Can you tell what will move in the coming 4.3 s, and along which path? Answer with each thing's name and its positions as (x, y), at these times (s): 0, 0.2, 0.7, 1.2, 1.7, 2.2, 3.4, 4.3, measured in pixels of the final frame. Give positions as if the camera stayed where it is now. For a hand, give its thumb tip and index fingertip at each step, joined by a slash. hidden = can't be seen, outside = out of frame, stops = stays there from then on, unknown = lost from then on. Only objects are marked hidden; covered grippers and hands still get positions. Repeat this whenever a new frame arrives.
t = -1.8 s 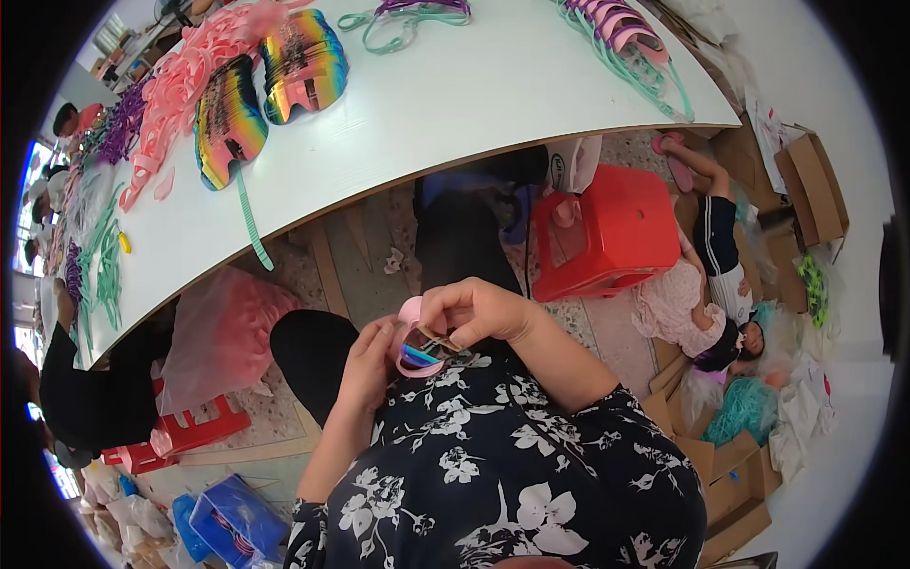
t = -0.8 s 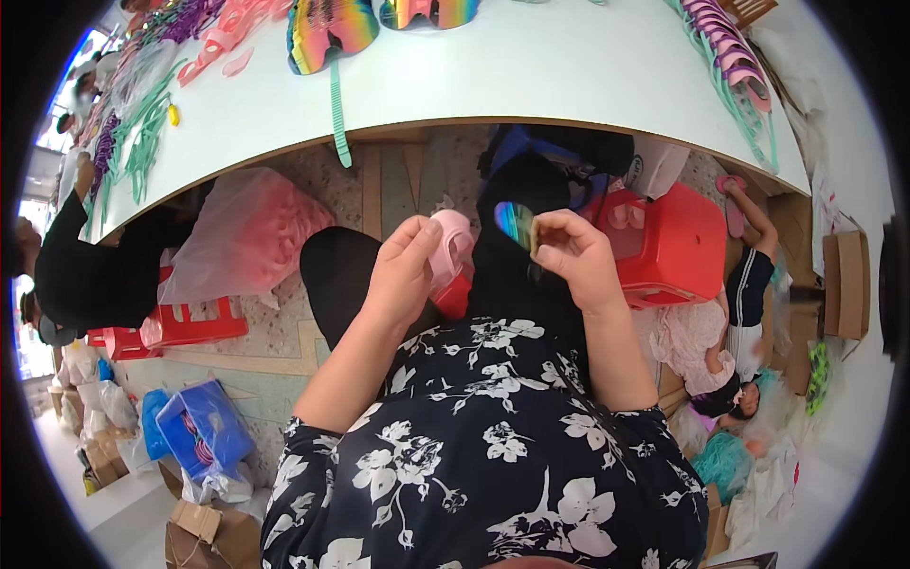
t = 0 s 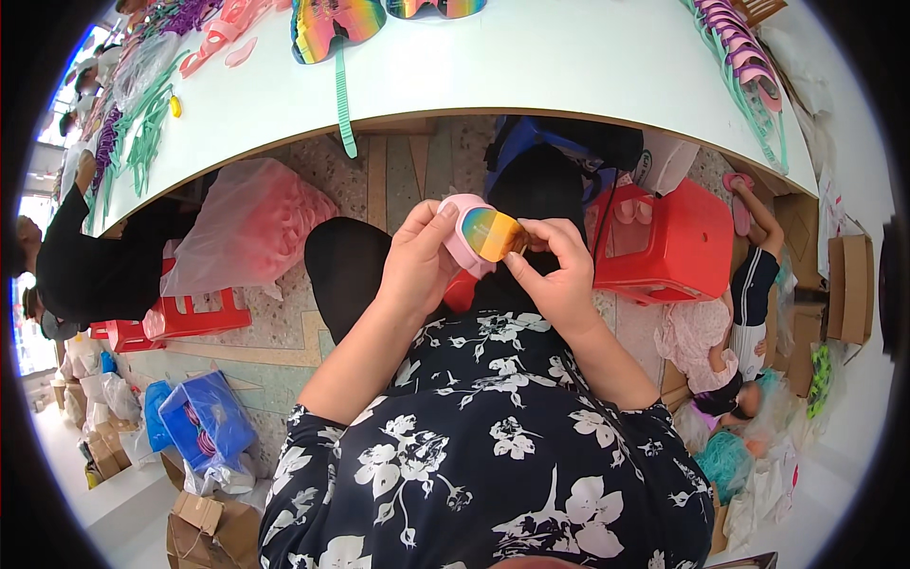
pink goggle gasket: (464, 239) (464, 239) (477, 252) (474, 250) (465, 258) (459, 255) (463, 262) (478, 279)
rainbow mirrored goggle lens: (493, 235) (496, 236) (499, 242) (501, 242) (485, 247) (482, 254) (478, 260) (478, 275)
left hand: (444, 203)/(456, 212) (448, 204)/(461, 215) (462, 216)/(483, 225) (471, 246)/(476, 214) (470, 263)/(468, 217) (491, 284)/(479, 226) (488, 294)/(477, 238) (474, 310)/(481, 247)
right hand: (511, 257)/(524, 224) (513, 258)/(527, 224) (517, 262)/(519, 229) (514, 259)/(518, 226) (505, 268)/(509, 231) (501, 274)/(506, 240) (502, 276)/(502, 247) (512, 271)/(497, 246)

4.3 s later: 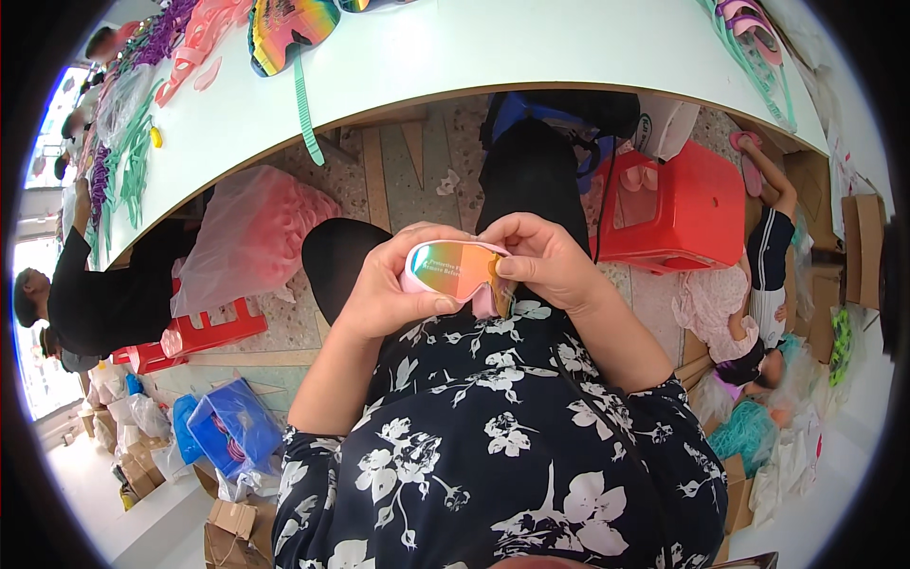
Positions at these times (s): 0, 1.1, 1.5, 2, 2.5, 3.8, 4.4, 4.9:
pink goggle gasket: (462, 275) (455, 271) (456, 266) (457, 265) (454, 269) (459, 277) (458, 267) (462, 256)
rainbow mirrored goggle lens: (462, 270) (450, 261) (451, 254) (453, 256) (449, 262) (459, 273) (458, 255) (461, 246)
left hand: (458, 309)/(462, 241) (443, 287)/(438, 227) (443, 283)/(441, 223) (444, 293)/(439, 221) (437, 294)/(430, 232) (441, 288)/(433, 242) (426, 265)/(422, 230) (431, 260)/(424, 227)
right hand: (498, 263)/(482, 237) (481, 314)/(469, 237) (481, 306)/(474, 232) (482, 305)/(482, 234) (480, 306)/(474, 241) (530, 255)/(488, 245) (535, 246)/(499, 244) (543, 237)/(510, 227)

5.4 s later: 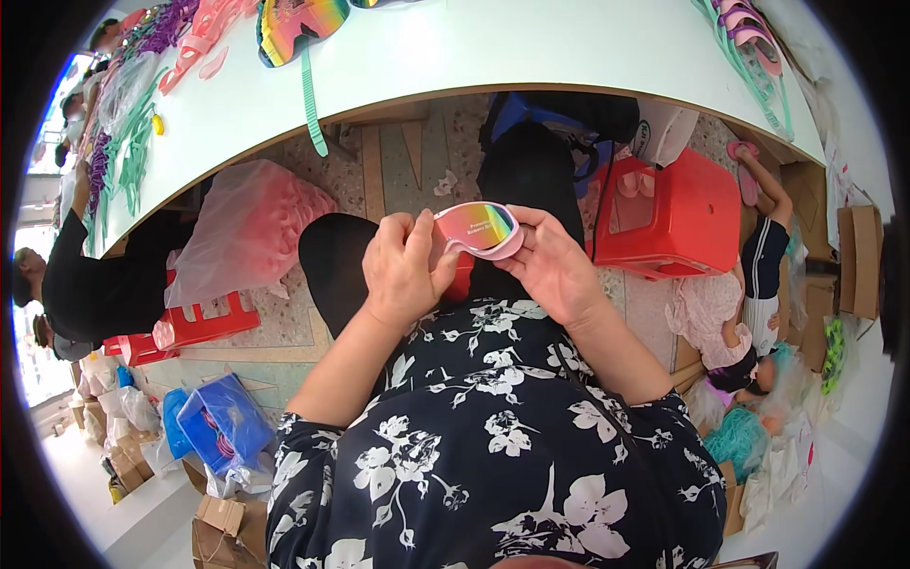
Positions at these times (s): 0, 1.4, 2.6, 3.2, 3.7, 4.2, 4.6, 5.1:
pink goggle gasket: (466, 236) (497, 244) (502, 248) (488, 252) (488, 270) (489, 271) (493, 273) (496, 226)
rainbow mirrored goggle lens: (466, 228) (497, 233) (502, 238) (487, 240) (489, 262) (491, 265) (495, 271) (504, 214)
left hand: (450, 249)/(428, 213) (492, 263)/(463, 229) (511, 277)/(471, 233) (478, 262)/(459, 234) (483, 283)/(468, 252) (489, 293)/(471, 252) (481, 270)/(473, 242) (390, 216)/(402, 209)
right hand: (544, 227)/(510, 205) (507, 252)/(504, 227) (496, 251)/(498, 232) (530, 279)/(540, 230) (491, 280)/(496, 247) (492, 273)/(498, 244) (492, 300)/(501, 248) (512, 253)/(530, 222)

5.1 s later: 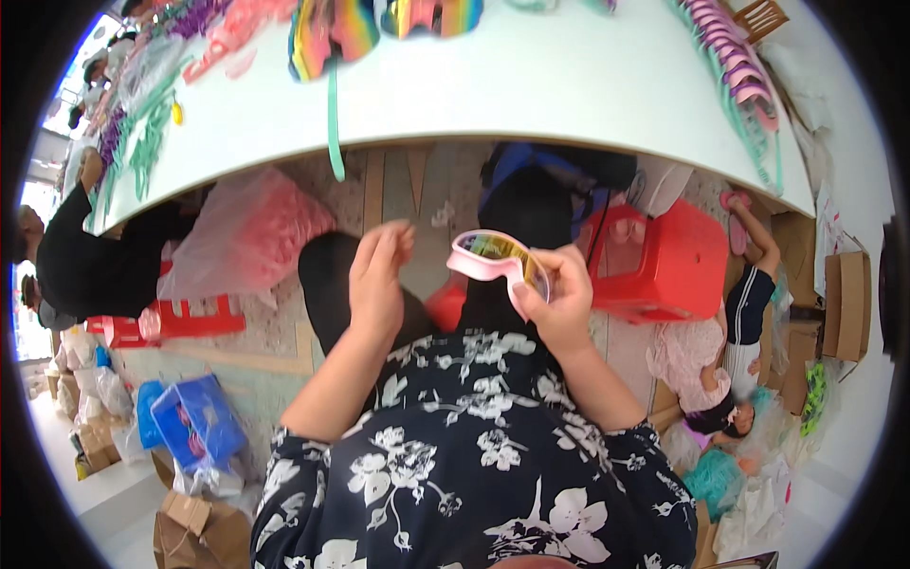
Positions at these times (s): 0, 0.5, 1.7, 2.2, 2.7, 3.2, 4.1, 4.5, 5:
pink goggle gasket: (495, 263) (466, 261) (434, 250) (440, 263) (440, 257) (437, 255) (433, 248) (312, 263) (432, 270)
rainbow mirrored goggle lens: (503, 253) (479, 254) (442, 239) (450, 250) (449, 245) (446, 245) (442, 238) (324, 263) (452, 261)
purple goggle frame with green strap: hidden hidden outside (619, 17) (621, 14) (633, 16) outside (636, 168) (482, 243)
tangle of purple goggle frames with green straps: hidden outside outside (586, 1) (590, 3) (595, 8) stops
left hand: (396, 242)/(407, 236) (480, 261)/(491, 249) (459, 257)/(462, 245) (466, 268)/(469, 255) (465, 265)/(466, 253) (461, 262)/(464, 251) (458, 255)/(461, 242) (371, 289)/(380, 239) (474, 292)/(481, 259)
right hand: (507, 290)/(526, 262) (481, 286)/(497, 252) outside (618, 22)/(617, 25) (612, 28)/(617, 41) (657, 19)/(663, 11) outside (715, 124)/(705, 118) (515, 216)/(520, 200)

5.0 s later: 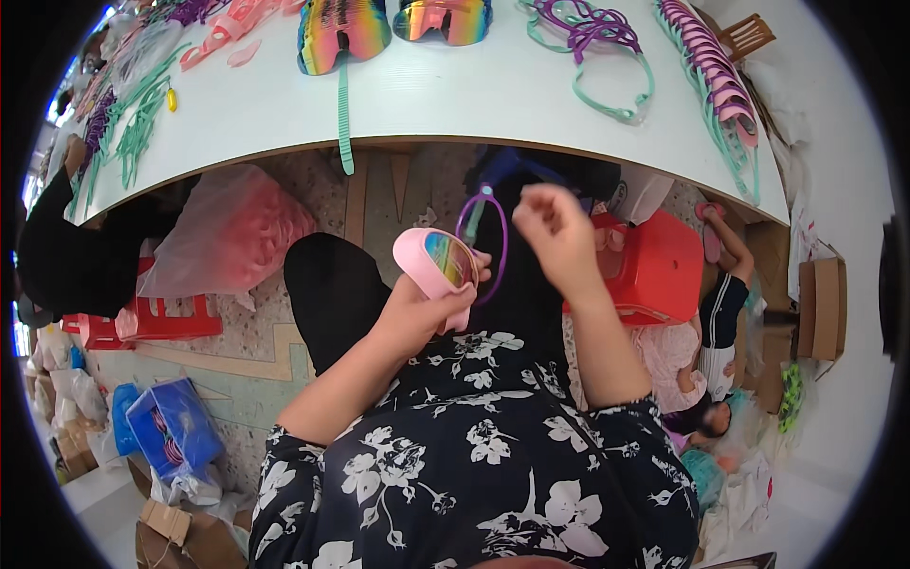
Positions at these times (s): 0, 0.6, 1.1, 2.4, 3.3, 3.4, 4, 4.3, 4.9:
pink goggle gasket: (434, 270) (459, 270) (451, 281) (520, 268) (518, 283) stops
rainbow mirrored goggle lens: (452, 262) (472, 258) (464, 268) (519, 270) (517, 281) (516, 281) (513, 283) (509, 287) (516, 289)
purple goggle frame with green strap: (482, 245) (476, 266) (465, 281) (519, 272) (517, 279) stops
left hand: (474, 292)/(479, 261) (485, 282)/(489, 265) (482, 295)/(480, 268) (522, 268)/(514, 238) (519, 281)/(521, 255) (522, 282)/(520, 254) (501, 271)/(505, 259) (495, 271)/(494, 267) (507, 267)/(507, 268)
right hand: (511, 220)/(516, 205) (511, 270)/(513, 249) (497, 278)/(495, 258) (522, 250)/(519, 237) (536, 283)/(533, 262) (532, 283)/(529, 261) (522, 282)/(519, 264) (521, 286)/(518, 267) (532, 267)/(530, 269)

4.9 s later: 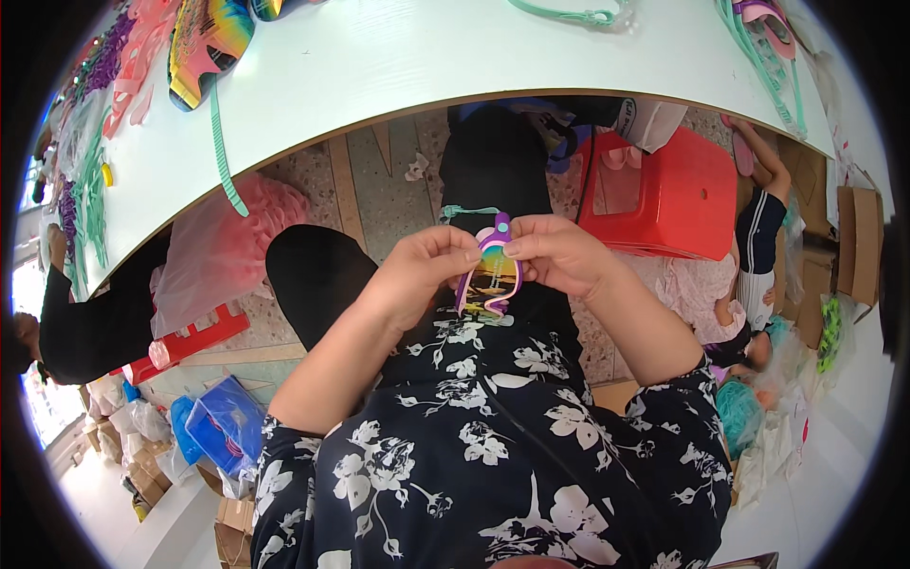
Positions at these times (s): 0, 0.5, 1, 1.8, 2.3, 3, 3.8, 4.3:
pink goggle gasket: (488, 275) (486, 261) (494, 260) (474, 250) (500, 273) (507, 286) (501, 287) (490, 280)
rainbow mirrored goggle lens: (491, 275) (488, 261) (494, 257) (474, 244) (502, 267) (509, 288) (502, 291) (491, 275)
purple goggle frame with green strap: (492, 267) (489, 257) (496, 258) (474, 251) (502, 267) (512, 278) (506, 280) (491, 272)
left hand: (474, 251)/(476, 248) (469, 284)/(456, 278) (481, 275)/(469, 258) (432, 223)/(436, 211) (476, 248)/(486, 223) (506, 261)/(499, 265) (499, 263)/(487, 268) (468, 251)/(466, 255)
right hand: (507, 244)/(506, 244) (496, 279)/(513, 252) (517, 277)/(515, 226) (465, 296)/(505, 224) (516, 241)/(516, 237) (522, 280)/(510, 260) (510, 272)/(521, 263) (492, 289)/(503, 247)

